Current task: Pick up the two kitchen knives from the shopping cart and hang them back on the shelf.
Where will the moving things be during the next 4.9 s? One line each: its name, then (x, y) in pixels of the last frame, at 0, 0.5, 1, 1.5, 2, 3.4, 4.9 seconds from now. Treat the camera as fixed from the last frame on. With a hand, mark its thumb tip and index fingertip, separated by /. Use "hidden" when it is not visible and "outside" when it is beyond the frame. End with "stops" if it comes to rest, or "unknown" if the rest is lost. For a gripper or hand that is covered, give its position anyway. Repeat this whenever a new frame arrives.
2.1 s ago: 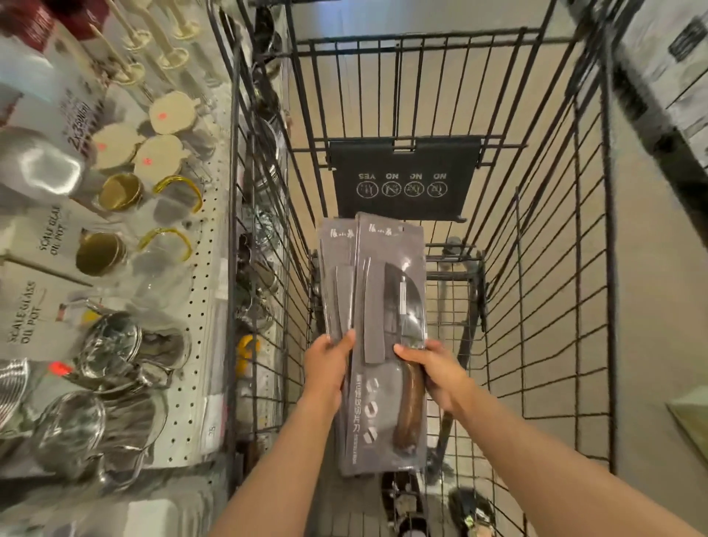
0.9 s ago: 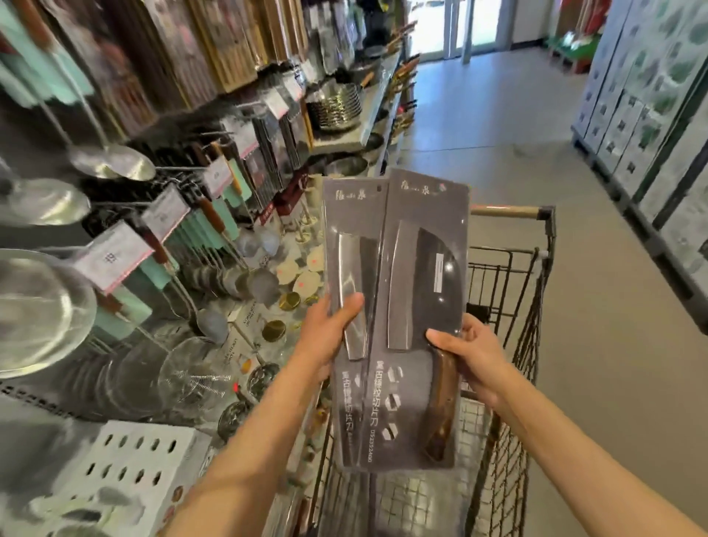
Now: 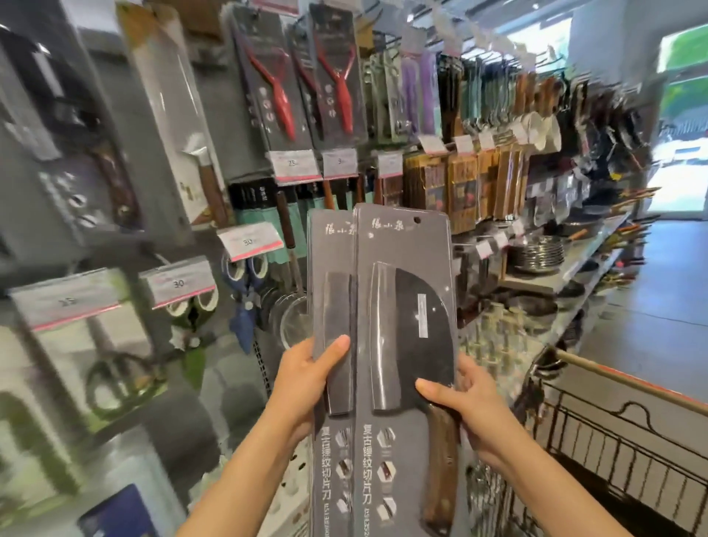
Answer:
packaged cleaver with wooden handle: (406, 379) (199, 367) (3, 301) outside (50, 143) (96, 118) (61, 108)
packaged cleaver with wooden handle: (335, 376) (104, 389) outside outside outside outside outside
left hand: (347, 341)/(352, 340) (146, 355)/(137, 341) outside outside outside outside outside
right hand: (414, 393)/(420, 358) (196, 385)/(227, 342) (36, 311)/(78, 278) outside/(18, 216) (109, 130)/(127, 136) (115, 110)/(145, 128) (75, 88)/(88, 94)

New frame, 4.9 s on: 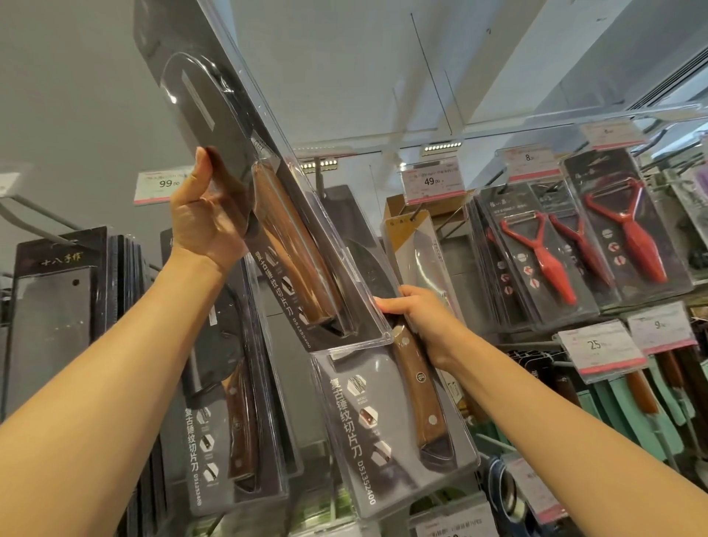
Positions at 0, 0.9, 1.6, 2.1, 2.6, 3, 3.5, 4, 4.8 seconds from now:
packaged cleaver with wooden handle: (374, 349) (360, 344) hidden hidden (267, 366) (267, 366) (267, 366) hidden hidden
packaged cleaver with wooden handle: (249, 177) (265, 188) (302, 264) (346, 317) (437, 357) (451, 378) (396, 346) (374, 335) (356, 343)
left hand: (214, 152)/(229, 160) (238, 161)/(241, 168) (272, 230)/(284, 219) (319, 267)/(325, 265) (292, 214)/(277, 202) (302, 182)/(289, 162) (297, 163)/(290, 156) (299, 158)/(291, 150) (299, 167)/(290, 155)
right hand: (365, 305)/(373, 306) (361, 323)/(362, 317) (357, 191)/(332, 219) (348, 268)/(351, 252) (425, 291)/(420, 285) (437, 321)/(428, 312) (374, 288)/(375, 287) (350, 274)/(353, 278) (339, 296)/(343, 302)

